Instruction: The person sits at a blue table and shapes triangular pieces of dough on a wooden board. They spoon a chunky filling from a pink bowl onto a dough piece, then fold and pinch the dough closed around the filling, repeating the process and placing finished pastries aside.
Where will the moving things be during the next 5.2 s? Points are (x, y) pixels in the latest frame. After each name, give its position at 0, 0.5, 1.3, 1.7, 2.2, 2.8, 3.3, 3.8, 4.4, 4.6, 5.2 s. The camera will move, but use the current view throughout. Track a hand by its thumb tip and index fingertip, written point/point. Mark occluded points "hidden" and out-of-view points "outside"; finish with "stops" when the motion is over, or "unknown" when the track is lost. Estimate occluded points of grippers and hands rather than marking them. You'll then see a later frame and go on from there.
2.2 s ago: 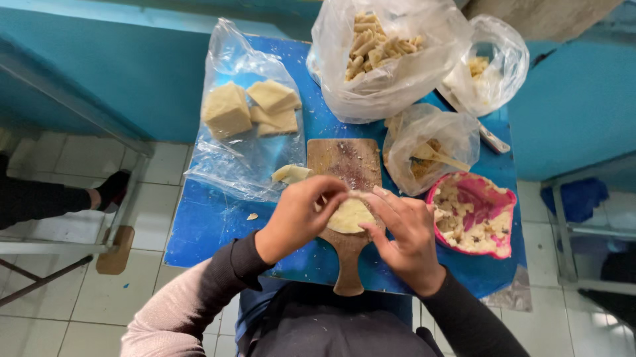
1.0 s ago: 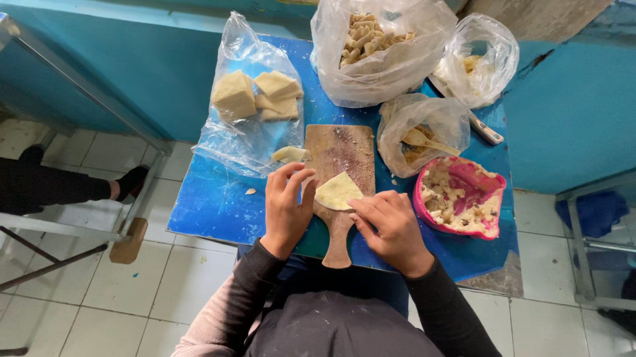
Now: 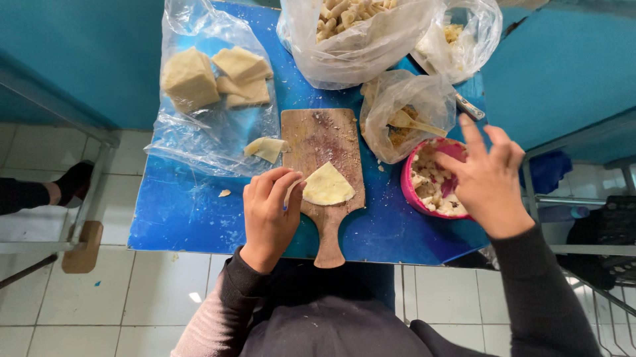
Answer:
cream plastic spoon: (414, 123) (414, 123) (414, 123) (414, 123) (414, 123) (414, 123) (414, 123) (414, 123) (414, 123) (414, 123) (426, 129)
left hand: (301, 184)/(298, 175) (303, 186)/(299, 177) (320, 197)/(316, 193) (324, 201)/(320, 195) (323, 202)/(318, 195) (320, 207)/(319, 199) (312, 204)/(312, 191) (309, 203)/(310, 192) (314, 202)/(312, 194) stops
right hand: (462, 171)/(440, 158) (469, 167)/(458, 164) (378, 198)/(349, 186) (380, 189)/(348, 168) (382, 184)/(349, 160) (384, 229)/(339, 215) (363, 220)/(336, 189) (377, 209)/(352, 180) (380, 215)/(346, 189) (390, 216)/(362, 187) (450, 139)/(459, 135)

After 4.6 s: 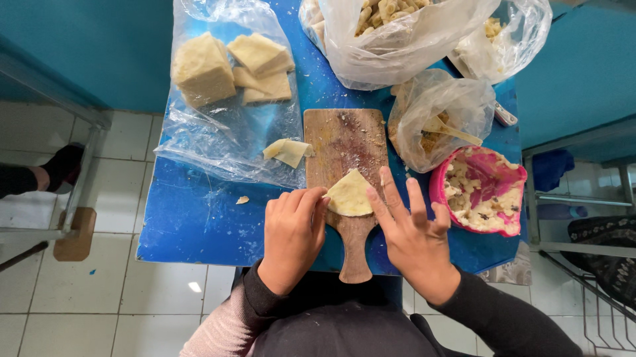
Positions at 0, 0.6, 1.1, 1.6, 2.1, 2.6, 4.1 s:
cream plastic spoon: (449, 130) (447, 128) (444, 122) (445, 134) (424, 171) (384, 188) (386, 187)
right hand: (402, 216)/(374, 184) (465, 137)/(474, 132) (469, 121)/(466, 118) (474, 132)/(463, 129) (465, 171)/(451, 166) (417, 195)/(406, 185) (420, 191)/(410, 183)

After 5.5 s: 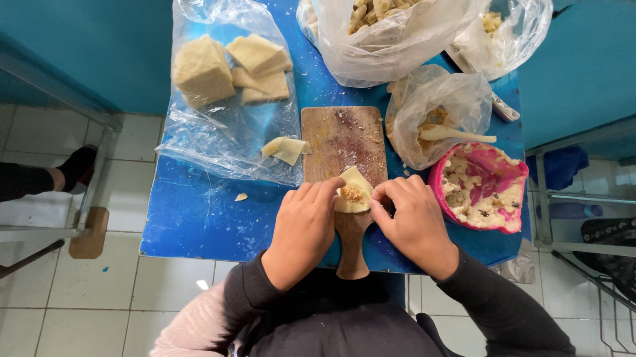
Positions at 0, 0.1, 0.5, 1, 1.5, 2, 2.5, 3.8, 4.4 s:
left hand: (333, 202)/(342, 184) (332, 204)/(343, 182) (343, 200)/(351, 185) (340, 210)/(349, 199) (345, 218)/(342, 206) (346, 205)/(346, 187) (338, 207)/(342, 202) (331, 197)/(343, 188) (329, 195)/(336, 188)
right hand: (373, 205)/(378, 201) (372, 203)/(375, 198) (369, 198)/(369, 188) (360, 205)/(360, 196) (363, 206)/(361, 201) (358, 207)/(367, 208) (361, 209)/(358, 199) (362, 196)/(360, 188) (363, 192)/(355, 180)

